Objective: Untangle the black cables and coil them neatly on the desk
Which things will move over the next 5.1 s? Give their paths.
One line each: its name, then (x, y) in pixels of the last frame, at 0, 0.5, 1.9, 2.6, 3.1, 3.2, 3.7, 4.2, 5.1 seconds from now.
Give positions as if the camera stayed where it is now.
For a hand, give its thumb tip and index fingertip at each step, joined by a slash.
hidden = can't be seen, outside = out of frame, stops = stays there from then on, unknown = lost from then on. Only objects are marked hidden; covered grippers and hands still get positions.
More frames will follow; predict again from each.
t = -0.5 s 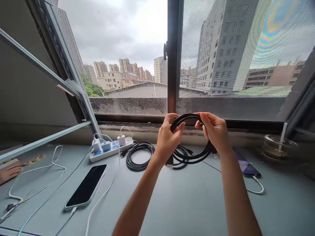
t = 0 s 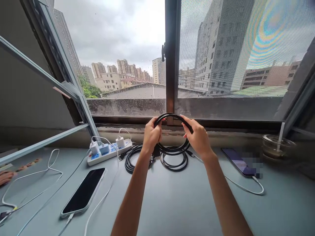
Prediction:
black cable coil: (173, 134) (174, 153) (172, 160) (175, 159) stops
black cable coil: (137, 158) (137, 158) (136, 160) (137, 155) (131, 146) (136, 148) (160, 162) (165, 175) (162, 176)
left hand: (162, 121)/(165, 121) (166, 148)/(164, 148) (154, 165)/(151, 159) (147, 151)/(144, 153) (142, 153)/(143, 152) (149, 155)/(149, 153) (171, 176)/(172, 175) (159, 166)/(162, 164) (161, 126)/(177, 141)
right hand: (185, 126)/(180, 116) (179, 142)/(180, 140) (166, 166)/(164, 160) (168, 163)/(165, 158) (168, 165)/(167, 162) (169, 163)/(167, 163) (168, 165)/(160, 163) (163, 172)/(160, 167) (176, 133)/(170, 155)

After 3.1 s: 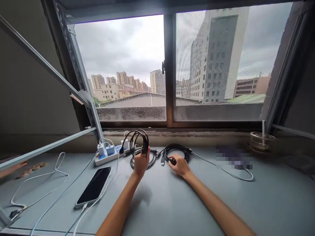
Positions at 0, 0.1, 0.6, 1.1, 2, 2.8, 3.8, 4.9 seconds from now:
black cable coil: (137, 143) (142, 144) (165, 150) (169, 159) (170, 141) (153, 125) (175, 123) (169, 139)
left hand: (147, 150)/(147, 150) (153, 152)/(153, 150) (173, 167)/(174, 168) (163, 158)/(165, 158) (166, 116)/(177, 129) (150, 104)/(160, 111) (173, 117)/(175, 127) (172, 113)/(166, 135)
right hand: (170, 161)/(169, 159) (171, 159)/(169, 159) (170, 154)/(163, 155) (167, 161)/(164, 158) (177, 121)/(172, 141) (174, 120)/(173, 130) (179, 120)/(183, 99) (170, 123)/(170, 114)

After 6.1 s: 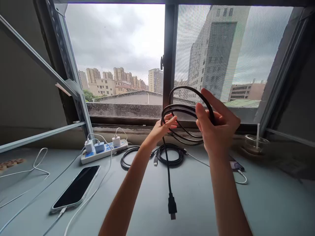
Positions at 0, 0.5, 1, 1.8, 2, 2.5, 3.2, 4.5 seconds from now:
black cable coil: (188, 117) (169, 115) (172, 131) (187, 111) (178, 106) (168, 124) (168, 128) (166, 119)
left hand: (177, 117)/(175, 116) (156, 110)/(156, 120) (161, 111)/(159, 119) (176, 116)/(180, 124) (164, 105)/(166, 111) (153, 116)/(155, 120) (161, 105)/(147, 123) (159, 104)/(146, 125)
right hand: (196, 106)/(200, 91) (172, 119)/(184, 99) (177, 113)/(175, 103) (195, 109)/(206, 89) (189, 105)/(190, 97) (172, 115)/(179, 100) (176, 116)/(181, 106) (174, 116)/(180, 128)

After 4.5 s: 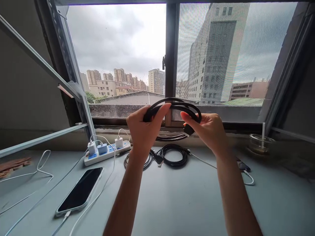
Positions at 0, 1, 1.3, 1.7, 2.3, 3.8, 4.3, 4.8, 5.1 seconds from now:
black cable coil: (173, 119) (173, 131) (180, 134) (180, 129) (177, 136) (177, 153) stops
left hand: (166, 104)/(152, 126) (164, 110)/(161, 125) (176, 120)/(171, 125) (175, 123)/(173, 127) (172, 122)/(169, 133) (164, 149)/(165, 147) (165, 149)/(166, 143) stops
right hand: (181, 116)/(186, 128) (178, 118)/(174, 110) (185, 121)/(182, 116) (189, 120)/(187, 115) (179, 122)/(177, 122) (184, 146)/(186, 146) (182, 146)/(186, 148) (180, 146)/(181, 147) (179, 143)/(180, 146)

